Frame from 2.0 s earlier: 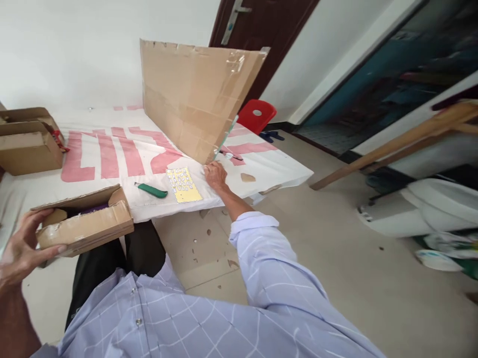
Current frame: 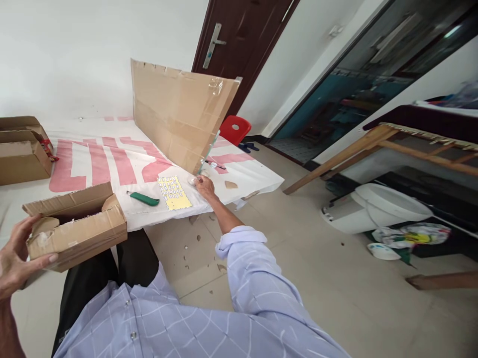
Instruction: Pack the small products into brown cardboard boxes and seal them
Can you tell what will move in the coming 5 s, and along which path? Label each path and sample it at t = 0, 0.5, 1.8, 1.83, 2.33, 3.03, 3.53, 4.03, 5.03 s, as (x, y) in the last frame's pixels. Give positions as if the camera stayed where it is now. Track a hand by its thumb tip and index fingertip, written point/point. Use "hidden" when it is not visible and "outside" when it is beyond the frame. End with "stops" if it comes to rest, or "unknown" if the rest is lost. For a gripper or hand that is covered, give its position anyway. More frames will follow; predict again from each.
small open cardboard box: (78, 229) (78, 229) (64, 242) (64, 243) (57, 248) (53, 255) (60, 247) (67, 247) (65, 245)
purple tissue pack: (85, 229) (85, 229) (85, 229) (85, 229) (85, 229) (85, 229) (85, 229) (100, 230) (90, 228)
left hand: (59, 245)/(42, 214) (59, 246)/(43, 215) (62, 259)/(48, 219) (62, 259)/(48, 219) (64, 266)/(49, 222) (66, 266)/(52, 225) (72, 267)/(54, 224) (77, 273)/(54, 223) (74, 261)/(56, 221)
right hand: (196, 179)/(195, 177) (190, 182)/(188, 179) (116, 221)/(108, 218) (116, 221)/(109, 218) (117, 216)/(117, 215) (106, 242)/(117, 248) (100, 237)/(100, 237) (107, 235)/(105, 226) (100, 203)/(101, 210)

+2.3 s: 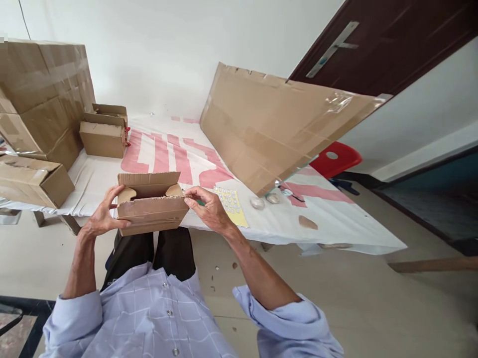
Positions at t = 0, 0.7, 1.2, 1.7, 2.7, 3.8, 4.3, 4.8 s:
small open cardboard box: (152, 204) (149, 208) (147, 205) (147, 208) (150, 205) (150, 203) (114, 199) (144, 207)
purple tissue pack: (151, 202) (151, 202) (151, 202) (157, 207) (154, 201) (160, 184) (163, 179) (150, 174)
left hand: (131, 222)/(126, 185) (132, 224)/(128, 188) (135, 226)/(129, 188) (138, 232)/(131, 187) (136, 222)/(130, 187) (134, 214)/(128, 179) (141, 208)/(127, 159) (144, 192)/(131, 157)
right hand: (184, 200)/(183, 199) (171, 217)/(179, 227) (161, 212)/(160, 212) (163, 213)/(160, 205) (170, 183)/(169, 189) (173, 170)/(170, 174) (180, 159)/(181, 167) (183, 189)/(159, 149)

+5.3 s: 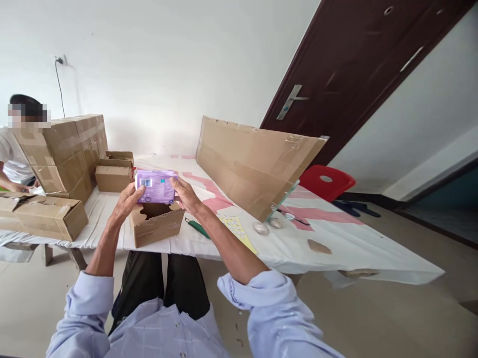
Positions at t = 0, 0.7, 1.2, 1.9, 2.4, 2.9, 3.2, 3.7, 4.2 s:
small open cardboard box: (157, 223) (157, 223) (157, 223) (157, 223) (159, 219) (164, 220) (168, 221) (157, 205) (135, 206)
purple tissue pack: (156, 186) (154, 189) (159, 165) (149, 163) (120, 175) (123, 192) (117, 196) (116, 192) (116, 192)
left hand: (146, 186)/(146, 188) (147, 186)/(143, 196) (146, 163)/(148, 165) (138, 173)/(142, 148) (118, 185)/(109, 169) (119, 200)/(118, 188) (120, 201)/(115, 194) (122, 222)/(112, 204) (124, 212)/(121, 205)
right hand: (168, 175)/(160, 182) (164, 174)/(160, 186) (174, 158)/(163, 158) (158, 181)/(160, 148) (171, 197)/(175, 195) unknown

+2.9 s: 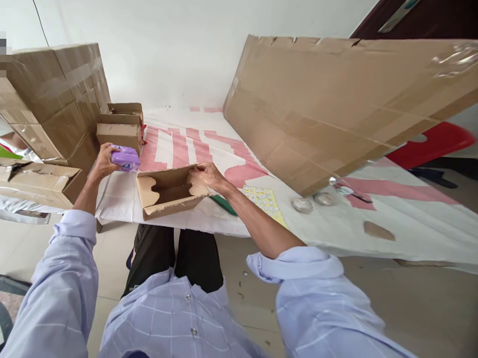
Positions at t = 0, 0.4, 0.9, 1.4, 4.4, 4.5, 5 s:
small open cardboard box: (176, 192) (180, 193) (167, 173) (140, 176) (123, 134) stops
purple tissue pack: (125, 158) (119, 163) (114, 160) (114, 160) hidden hidden hidden
left hand: (122, 168)/(119, 154) (123, 169)/(117, 160) (125, 195)/(113, 174) (126, 185)/(124, 175) (141, 140)/(133, 138) (144, 145)/(135, 141) (158, 189)/(155, 182)

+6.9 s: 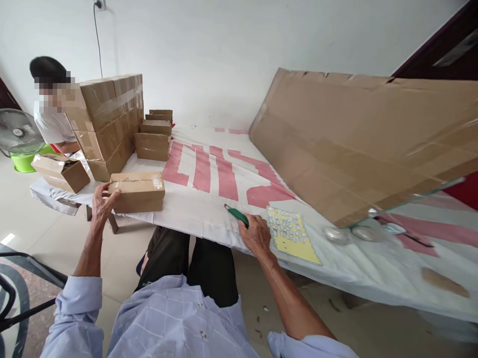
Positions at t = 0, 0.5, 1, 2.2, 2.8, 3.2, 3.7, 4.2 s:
taped cardboard box: (137, 192) (160, 194) (193, 206) (204, 197) stops
left hand: (117, 191)/(111, 185) (147, 199)/(137, 176) (171, 228)/(165, 193) (215, 222)/(194, 184) stops
right hand: (241, 221)/(240, 216) (241, 220)/(240, 215) (242, 221)/(242, 214) (205, 192)/(201, 195) (207, 195)/(201, 199) (202, 194)/(199, 197) stops

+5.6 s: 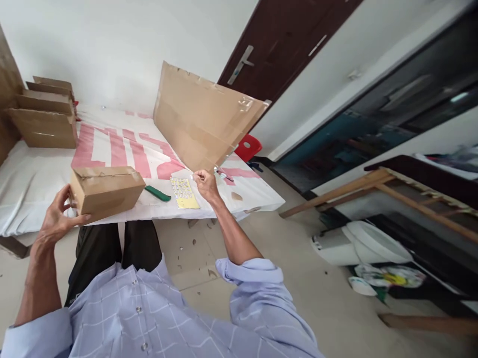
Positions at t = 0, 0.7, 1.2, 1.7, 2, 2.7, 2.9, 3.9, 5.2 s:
taped cardboard box: (107, 193) (98, 191) (98, 192) (98, 192) (97, 192) (99, 192) (100, 192) (103, 200) (106, 204)
left hand: (95, 208)/(78, 184) (90, 221)/(76, 195) (87, 221)/(75, 196) (86, 221)/(76, 196) (87, 220)/(75, 196) (90, 219)/(77, 193) (91, 219)/(78, 193) (87, 221)/(71, 189) (85, 210)/(85, 193)
right hand: (193, 175)/(194, 178) (182, 195)/(182, 197) (181, 198)/(181, 199) (180, 198)/(180, 201) (180, 198)/(179, 200) (179, 198)/(178, 200) (179, 198)/(177, 200) (154, 196)/(153, 194) (136, 206)/(133, 197)

